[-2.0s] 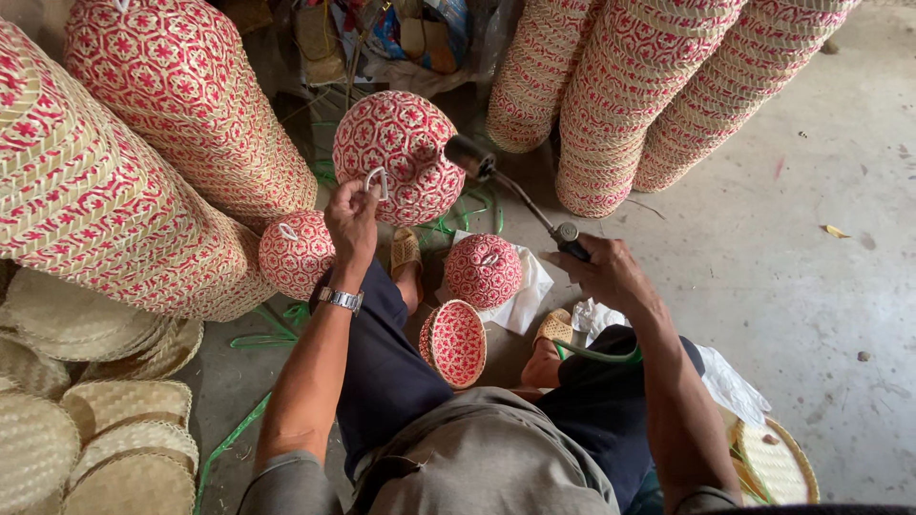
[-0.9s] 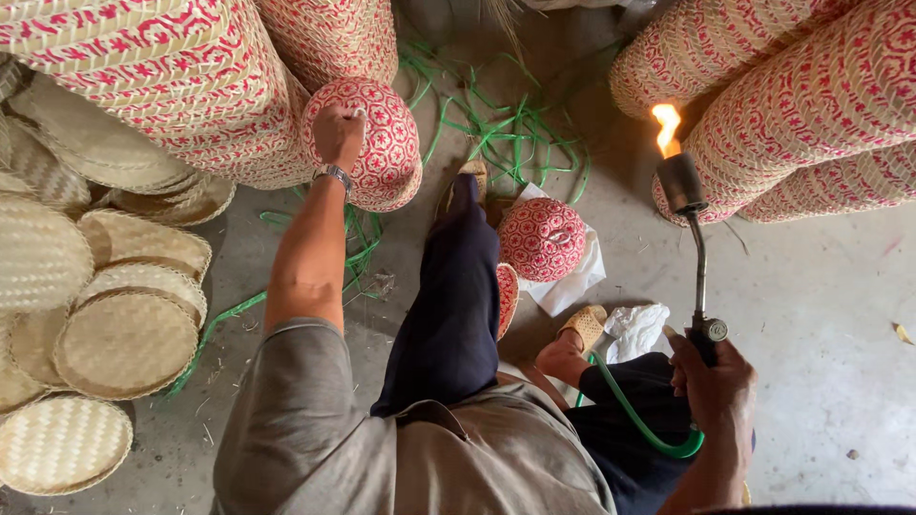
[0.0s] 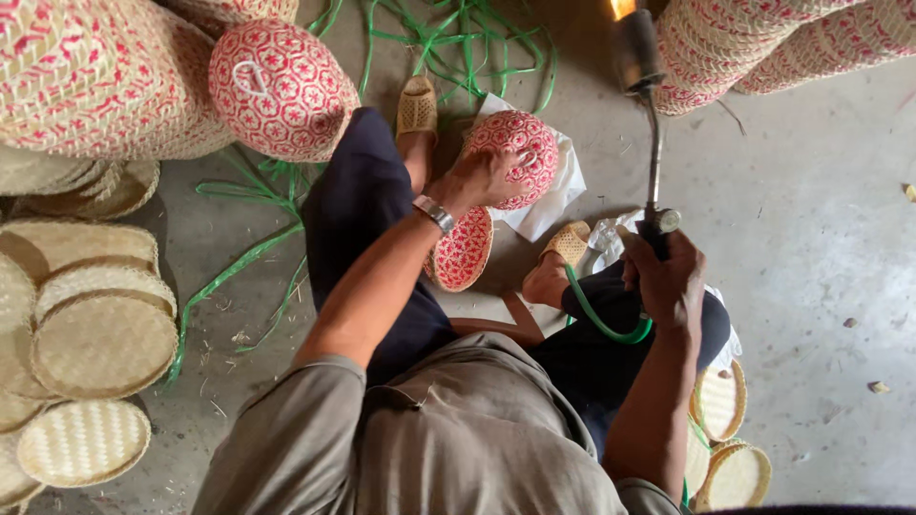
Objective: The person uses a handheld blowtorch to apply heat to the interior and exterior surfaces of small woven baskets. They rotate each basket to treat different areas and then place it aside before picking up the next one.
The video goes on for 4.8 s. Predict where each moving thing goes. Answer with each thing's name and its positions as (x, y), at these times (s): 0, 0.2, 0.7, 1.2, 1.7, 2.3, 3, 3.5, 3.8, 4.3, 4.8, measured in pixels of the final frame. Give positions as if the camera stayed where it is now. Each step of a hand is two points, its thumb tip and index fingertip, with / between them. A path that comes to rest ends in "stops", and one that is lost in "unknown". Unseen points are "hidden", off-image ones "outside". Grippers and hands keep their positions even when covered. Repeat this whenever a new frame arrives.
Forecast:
handheld gas blowtorch: (655, 150) (655, 151) (645, 169) (670, 236) (674, 252) (712, 242) (626, 250) (666, 257) (691, 213) (781, 180) (734, 198)
red-patterned woven dome basket: (461, 249) (467, 245) (445, 237) (505, 43) (484, 29) (522, 88) (551, 98) (539, 83) (550, 114) (590, 226) (565, 237)
left hand: (511, 188)/(503, 162) (487, 214)/(475, 177) (446, 211)/(445, 199) (467, 127)/(449, 89) (451, 140)/(416, 92) (472, 164)/(459, 115) (501, 180)/(490, 132) (495, 185)/(459, 130) (515, 217)/(501, 177) (532, 252)/(496, 179) (513, 216)/(508, 200)
right hand: (627, 234)/(630, 247) (627, 241)/(631, 252) (625, 243)/(629, 245) (665, 313)/(667, 317) (678, 333)/(679, 324) (709, 312)/(702, 318) (646, 309)/(654, 305) (658, 321)/(668, 316) (654, 296)/(670, 294) (706, 268)/(718, 276) (696, 297)/(713, 294)

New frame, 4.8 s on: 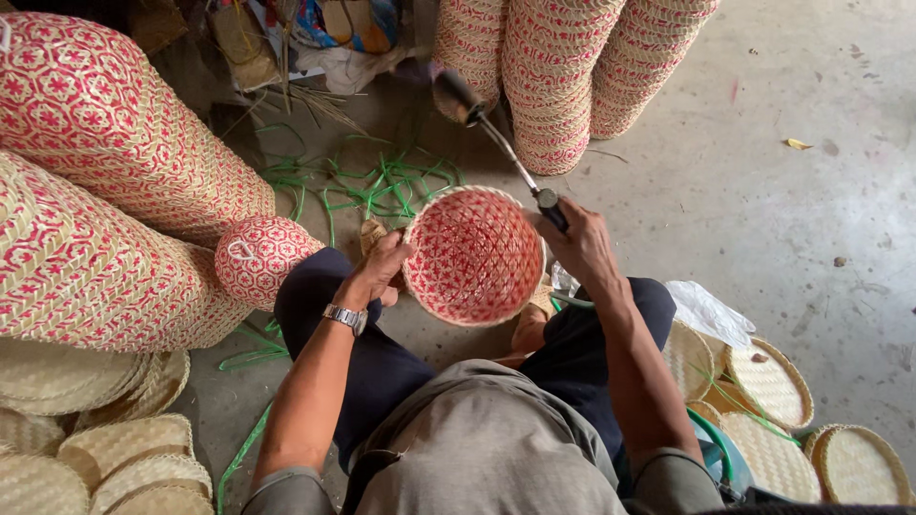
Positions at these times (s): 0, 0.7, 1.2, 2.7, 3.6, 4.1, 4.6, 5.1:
handheld gas blowtorch: (505, 147) (459, 200) (471, 185) (471, 226) (463, 238) (473, 245) (514, 135) (508, 142)
red-patterned woven dome basket: (474, 256) (426, 202) (408, 194) (413, 177) (415, 186) (404, 184) (436, 219) (456, 238)
left hand: (415, 245)/(414, 241) (385, 242)/(390, 232) (383, 239)/(382, 222) (385, 232)/(362, 203) (382, 230)/(369, 211) (375, 230)/(352, 206) (381, 249)/(384, 233) (453, 308)/(438, 266)
right hand: (530, 221)/(549, 219) (486, 251)/(504, 250) (503, 238)/(519, 239) (498, 258)/(512, 258) (494, 258)/(512, 257) (506, 266)/(521, 262) (516, 215)/(540, 225) (516, 216)/(531, 226)

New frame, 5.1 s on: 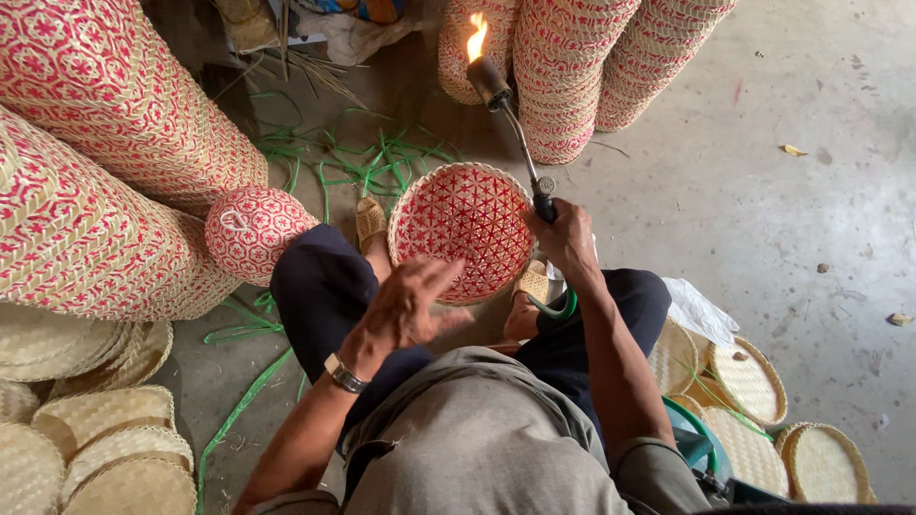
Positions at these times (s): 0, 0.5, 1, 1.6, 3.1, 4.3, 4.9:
handheld gas blowtorch: (521, 140) (530, 192) (516, 202) (520, 197) (524, 185) (523, 212) (490, 219)
red-patterned woven dome basket: (462, 233) (394, 179) (346, 178) (331, 150) (365, 155) (366, 176) (351, 157)
left hand: (456, 304)/(442, 260) (347, 205)/(353, 202) (265, 198)/(276, 195) (255, 198)/(271, 176) (290, 169)/(306, 163) (314, 187)/(320, 184) (318, 184)/(325, 177)
right hand: (524, 215)/(538, 226) (570, 239)/(582, 262) (574, 246)/(587, 269) (573, 248)/(586, 274) (572, 232)/(583, 262) (561, 249)/(580, 278) (531, 256)/(548, 271)

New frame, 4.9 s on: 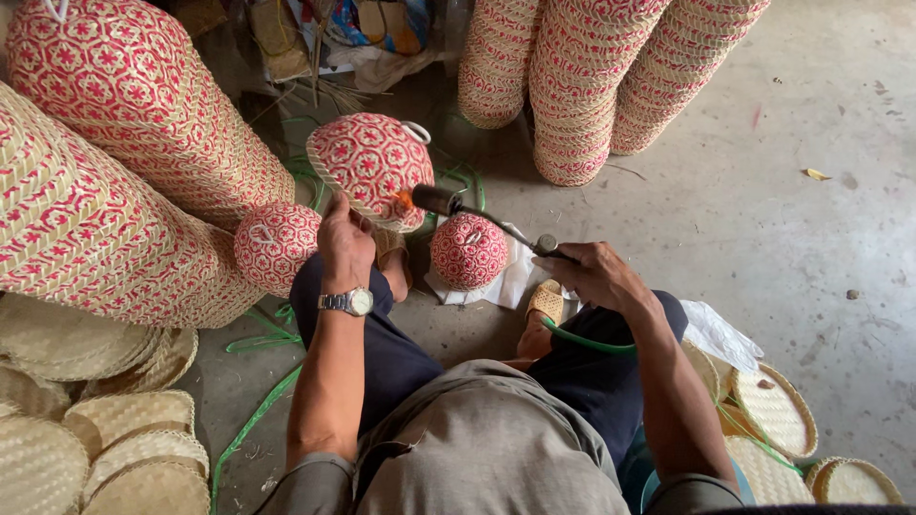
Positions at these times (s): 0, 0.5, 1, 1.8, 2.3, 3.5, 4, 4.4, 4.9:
handheld gas blowtorch: (502, 227) (502, 224) (556, 207) (541, 177) (563, 175) (542, 182) (556, 120) (556, 108) (509, 129)
red-patterned woven dome basket: (371, 169) (376, 167) (377, 165) (387, 167) (405, 188) (383, 157) (470, 192) (491, 210) (432, 187)
left hand: (338, 193)/(346, 188) (318, 191)/(335, 182) (295, 189)/(304, 188) (334, 181)/(341, 179) (343, 183)/(355, 181) (406, 221)/(406, 218) (423, 273)/(430, 266) (411, 258)/(433, 242) (437, 244)/(439, 225)
right hand: (542, 264)/(559, 280) (556, 259)/(559, 276) (596, 251)/(610, 280) (586, 229)/(597, 252) (610, 213)/(628, 242) (585, 226)/(598, 250) (559, 203)/(595, 211) (550, 190)/(575, 200) (507, 208)/(527, 217)

